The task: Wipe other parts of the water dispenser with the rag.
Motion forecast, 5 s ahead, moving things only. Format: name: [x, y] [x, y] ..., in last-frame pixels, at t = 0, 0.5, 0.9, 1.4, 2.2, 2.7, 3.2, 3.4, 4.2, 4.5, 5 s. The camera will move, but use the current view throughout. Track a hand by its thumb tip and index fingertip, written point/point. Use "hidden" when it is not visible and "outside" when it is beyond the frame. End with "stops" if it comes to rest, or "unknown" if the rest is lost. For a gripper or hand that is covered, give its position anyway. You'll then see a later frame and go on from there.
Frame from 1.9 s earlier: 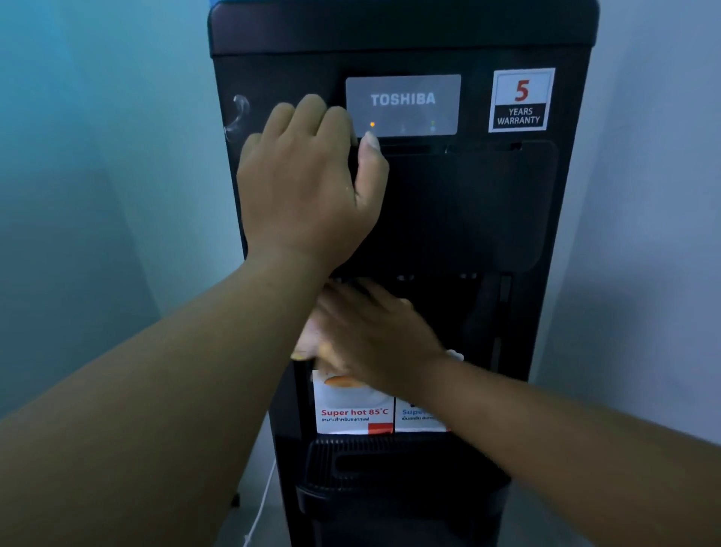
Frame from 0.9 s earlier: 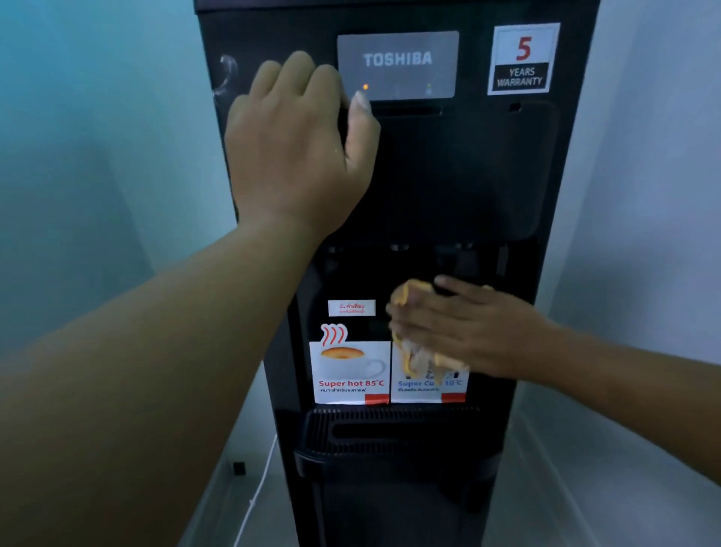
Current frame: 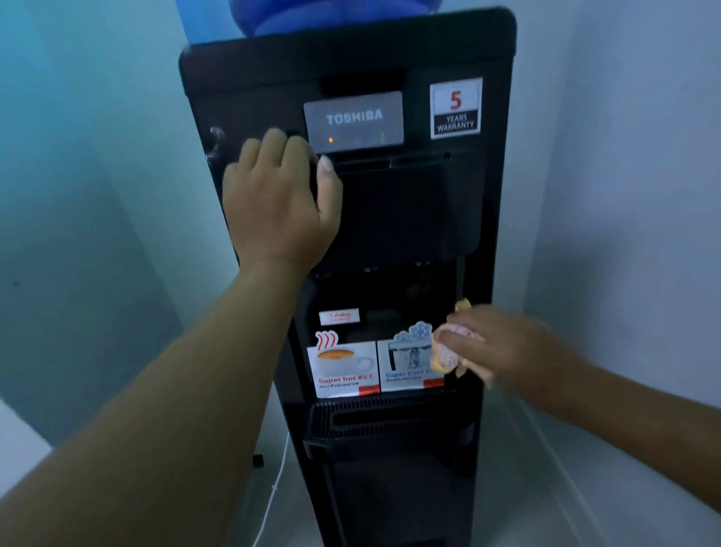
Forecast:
yellow-orange rag: [454, 347] [399, 169] [396, 175] [411, 152] [108, 150] [221, 216] [210, 223] [201, 96] [229, 274] [199, 73] [200, 186]
left hand: [318, 158]/[301, 173] [313, 183]/[299, 193] [316, 192]/[300, 202] [313, 187]/[292, 183] [98, 141]/[58, 51] [243, 207]/[216, 203] [216, 205]/[224, 207] [161, 62]/[153, 61] [247, 253]/[239, 258] [166, 30]/[149, 46] [204, 155]/[195, 179]
right hand: [471, 341]/[443, 328] [392, 155]/[399, 128] [387, 161]/[402, 147] [386, 139]/[421, 130] outside/[276, 30] [256, 20]/[304, 69] [261, 24]/[304, 68] [257, 23]/[302, 67] [261, 24]/[302, 69] [262, 18]/[302, 58] [266, 200]/[249, 122]

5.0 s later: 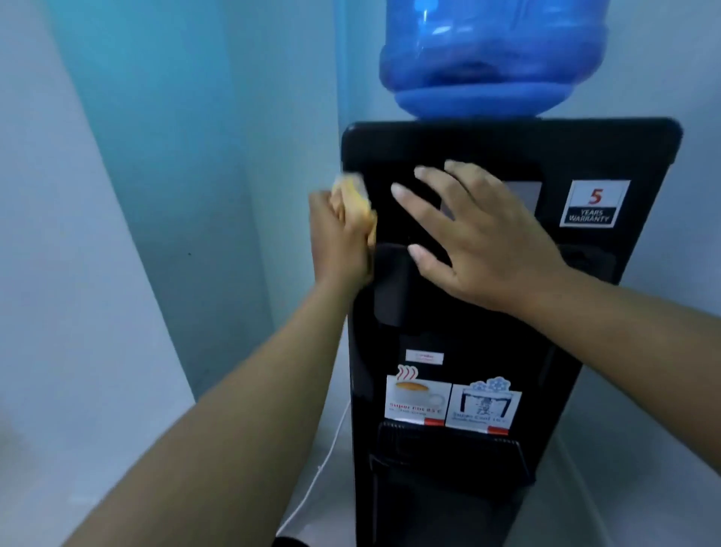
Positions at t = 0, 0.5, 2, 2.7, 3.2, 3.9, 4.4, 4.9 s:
yellow-orange rag: [355, 212] [359, 258] [358, 221] [438, 245] [435, 243] [460, 145] [491, 195] outside
left hand: [363, 190]/[353, 206] [379, 247]/[364, 242] [350, 213]/[368, 211] [467, 270]/[462, 229] [472, 257]/[462, 220] [474, 150]/[480, 99] [510, 126]/[505, 129] [630, 184]/[582, 191]
right hand: [414, 235]/[412, 176] [419, 236]/[448, 235] [530, 233]/[529, 246] [630, 144]/[623, 123] [610, 109]/[607, 138] [608, 108]/[601, 137] [583, 165]/[588, 129] outside

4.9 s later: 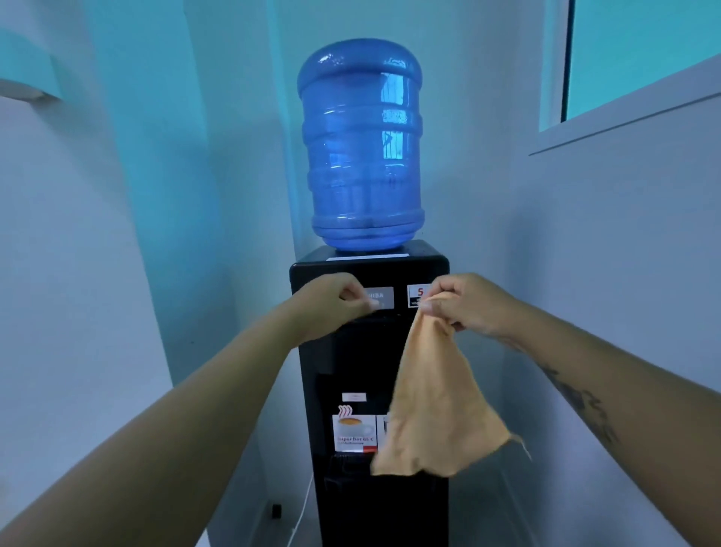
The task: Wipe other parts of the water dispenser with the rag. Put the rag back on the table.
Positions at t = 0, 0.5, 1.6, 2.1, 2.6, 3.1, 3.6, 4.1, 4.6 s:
yellow-orange rag: [437, 406] [407, 413] [325, 318] [316, 283] [226, 295] outside outside outside outside
left hand: [376, 302]/[364, 305] [400, 359]/[397, 365] unknown
right hand: [421, 305]/[422, 310] [427, 307]/[426, 310] [388, 256]/[381, 251] [368, 224]/[369, 231] [287, 241]/[285, 241] outside outside outside outside

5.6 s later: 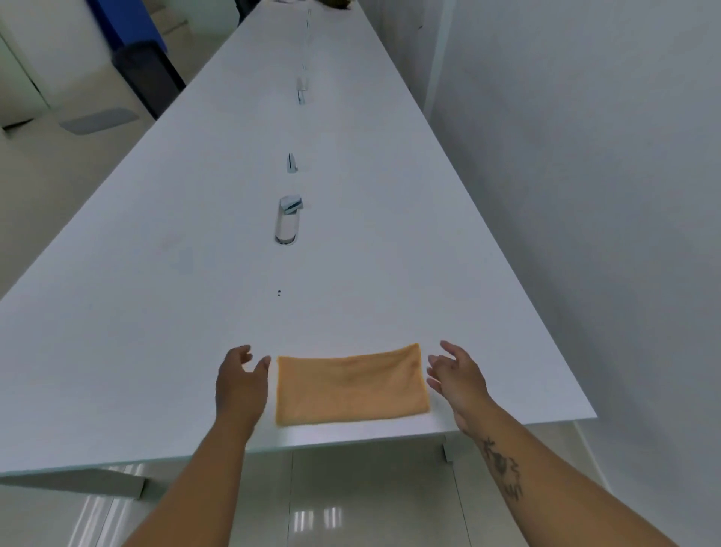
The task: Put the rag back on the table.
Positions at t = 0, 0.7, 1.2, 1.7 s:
yellow-orange rag: [350, 387] [348, 386] [304, 386] [320, 399]
left hand: [265, 360]/[255, 351] [277, 429]/[281, 420] [260, 420]/[252, 388] [293, 446]/[296, 412]
right hand: [433, 361]/[436, 345] [430, 397]/[426, 400] [312, 383]/[311, 367] [345, 433]/[349, 394]

